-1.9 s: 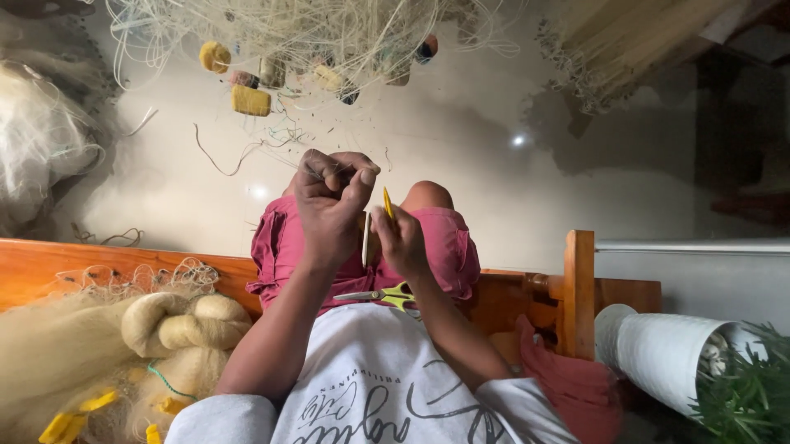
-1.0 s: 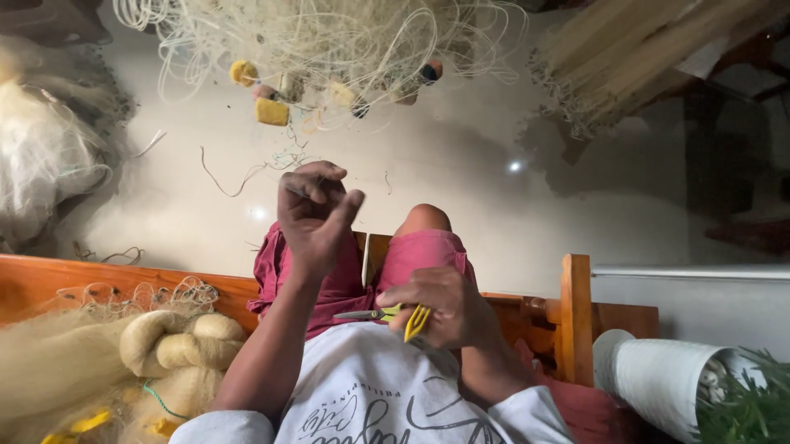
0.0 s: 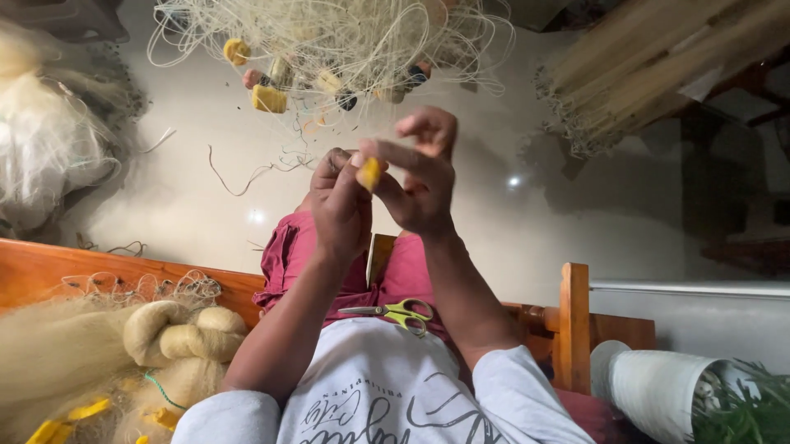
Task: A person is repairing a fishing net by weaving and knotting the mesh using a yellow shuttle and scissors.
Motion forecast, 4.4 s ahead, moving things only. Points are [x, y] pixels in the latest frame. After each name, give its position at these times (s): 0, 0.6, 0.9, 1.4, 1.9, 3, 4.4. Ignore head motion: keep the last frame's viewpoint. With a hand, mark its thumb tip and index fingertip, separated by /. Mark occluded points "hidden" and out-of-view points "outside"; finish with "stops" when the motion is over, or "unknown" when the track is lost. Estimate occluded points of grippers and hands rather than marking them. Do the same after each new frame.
yellow netting shuttle: [370, 174] [425, 261] [409, 310] [440, 309] [433, 152] [448, 224] [472, 180]
translucent fishing net with floats: [331, 43] [335, 48] [343, 53] [356, 54] [363, 45] [336, 52] [343, 51]
left hand: [359, 162]/[354, 180] [353, 164]/[339, 179] [374, 163]/[337, 178] [394, 181]/[360, 189] [358, 150]/[357, 172] [345, 152]/[343, 168] [340, 172]/[321, 172]
right hand: [371, 185]/[375, 154] [409, 266]/[406, 251] [385, 302]/[376, 292] [428, 314]/[407, 272] [429, 149]/[433, 145] [430, 232]/[428, 215] [484, 212]/[459, 152]

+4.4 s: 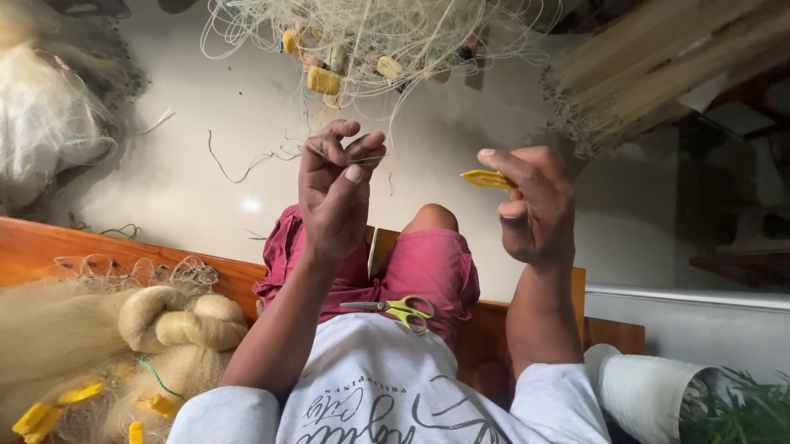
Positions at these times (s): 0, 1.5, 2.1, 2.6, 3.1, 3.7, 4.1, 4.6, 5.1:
yellow netting shuttle: [496, 180] [519, 302] [658, 321] [656, 332] [460, 156] [655, 204] [420, 205] [414, 131] [563, 146]
translucent fishing net with floats: [370, 39] [348, 46] [368, 35] [365, 30] [366, 38] [342, 52] [345, 51] [347, 42] [363, 51]
left hand: [358, 164]/[339, 163] [360, 171]/[345, 169] [330, 161]/[312, 155] [341, 154]/[324, 142] [332, 141]/[323, 152] [334, 172]/[312, 160] [320, 141]/[316, 161] [322, 139]/[324, 155] [327, 157]/[325, 150]
right hand: [509, 213]/[483, 151] [526, 313]/[504, 290] [707, 348]/[718, 325] [684, 354]/[665, 326] [420, 170]/[412, 154] [643, 210]/[639, 187] [436, 197]/[424, 193] [383, 139]/[377, 131] [542, 150]/[528, 131]

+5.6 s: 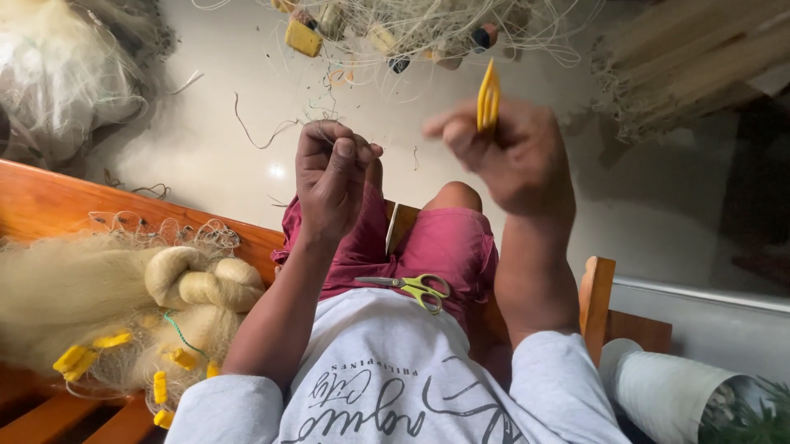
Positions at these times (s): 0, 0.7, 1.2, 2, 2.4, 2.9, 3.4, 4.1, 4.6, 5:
yellow netting shuttle: [488, 109] [452, 47] [472, 54] [422, 183] [411, 135] [418, 273] [430, 247] [521, 229] [513, 195] [432, 126]
translucent fishing net with floats: [393, 27] [368, 38] [371, 34] [399, 21] [394, 19] [388, 23] [392, 27] [412, 16] [420, 2] outside
left hand: [346, 144]/[345, 137] [353, 163]/[351, 158] [361, 154]/[364, 137] [346, 141]/[344, 140] [339, 129]/[352, 138] [344, 157]/[372, 159] [383, 163]/[362, 159] [357, 145]/[342, 145] [324, 133]/[316, 123] [349, 143]/[324, 135]
right hand: [448, 133]/[430, 134] [417, 35]/[386, 31] [433, 38]/[404, 31] [429, 185]/[406, 170] [412, 139]/[415, 121] [397, 277]/[406, 290] [412, 259]/[400, 244] [485, 222]/[463, 209] [478, 205]/[458, 181] [436, 135]/[434, 111]

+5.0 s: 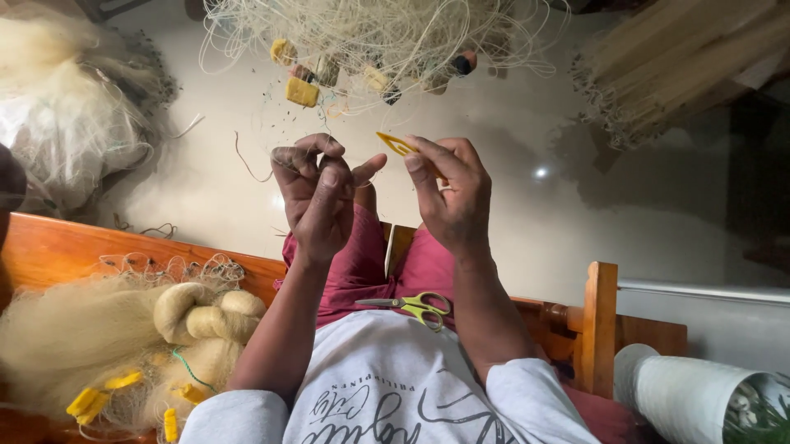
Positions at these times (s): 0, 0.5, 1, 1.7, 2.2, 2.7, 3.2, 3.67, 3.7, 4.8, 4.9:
yellow netting shuttle: [407, 150] [393, 130] [635, 298] [392, 166] [403, 165] [417, 235] [448, 214] [410, 295] [407, 296] [388, 300] [392, 303]
translucent fishing net with floats: [383, 39] [365, 45] [357, 50] [366, 46] [370, 41] [367, 39] [364, 37] [364, 34] [363, 33] [340, 35] [339, 36]
left hand: [331, 173]/[308, 167] [359, 179]/[330, 177] [353, 174]/[312, 173] [368, 184]/[309, 169] [356, 157]/[325, 163] [328, 166]/[305, 165] [310, 175]/[279, 164] [315, 183]/[283, 169] [315, 183]/[283, 169] [344, 171]/[295, 169] [345, 165]/[296, 167]
right hand: [412, 159]/[408, 136] [377, 144]/[395, 107] [701, 341]/[691, 296] [401, 171]/[387, 161] [416, 173]/[411, 150] [416, 260]/[410, 240] [429, 225]/[437, 195] [390, 287]/[375, 265] [386, 288]/[371, 267] [359, 292]/[345, 280] [360, 295]/[345, 283]

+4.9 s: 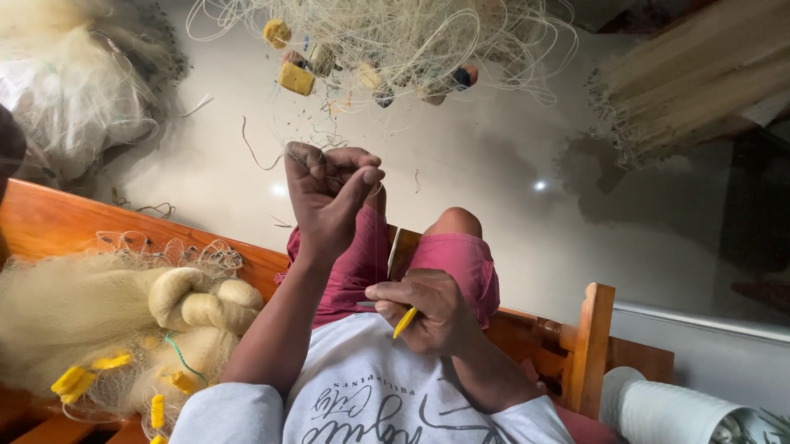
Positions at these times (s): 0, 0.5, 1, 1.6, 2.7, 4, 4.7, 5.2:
yellow netting shuttle: [407, 318] [421, 317] [473, 137] [403, 169] [452, 281] [456, 140] [646, 230] [467, 234]
translucent fishing net with floats: [380, 42] [394, 38] [407, 35] [416, 47] [395, 61] [410, 38] [395, 38] [402, 45]
left hand: [370, 172]/[321, 170] [400, 187]/[341, 178] [362, 136]/[336, 162] [403, 149]/[377, 168] [413, 161]/[358, 160] [385, 141]/[356, 155] [407, 150]/[380, 162] [415, 156]/[374, 164]
right hand: [376, 307]/[362, 293] [399, 337]/[377, 290] [438, 141]/[440, 122] [412, 187]/[417, 149] [415, 264]/[404, 256] [450, 132]/[458, 132] [620, 237]/[586, 213] [449, 242]/[442, 229]

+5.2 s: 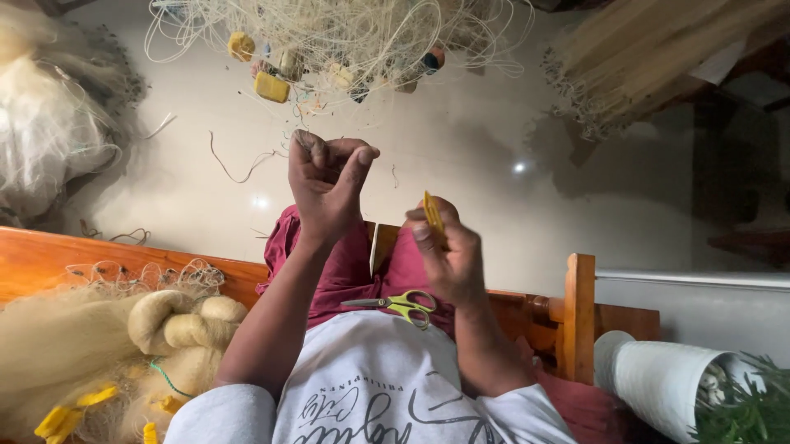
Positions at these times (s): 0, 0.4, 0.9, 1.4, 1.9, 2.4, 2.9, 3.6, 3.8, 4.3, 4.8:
yellow netting shuttle: [433, 220] [432, 248] [422, 176] [410, 140] [477, 216] [449, 208] [367, 252] [391, 261] [386, 219] [321, 230] [331, 209]
translucent fishing net with floats: [339, 39] [353, 46] [356, 42] [358, 37] [347, 41] [350, 53] [357, 53] [341, 45] [335, 37] [316, 31] [340, 19]
left hand: [369, 148]/[330, 161] [371, 146]/[328, 161] [345, 140]/[320, 155] [325, 133]/[304, 161] [367, 144]/[346, 169] [367, 149]/[343, 171] [333, 153]/[311, 176] [332, 144]/[295, 160] [314, 155]/[276, 161] [333, 194]/[318, 187] [308, 169]/[297, 155]
right hand: [416, 229]/[409, 218] [393, 239]/[380, 233] [425, 189]/[415, 165] [386, 146]/[374, 126] [464, 241]/[462, 205] [425, 217]/[428, 192] [353, 259]/[346, 255] [351, 246]/[338, 240] [353, 222]/[340, 214] [334, 251]/[326, 222] [423, 305]/[417, 293]

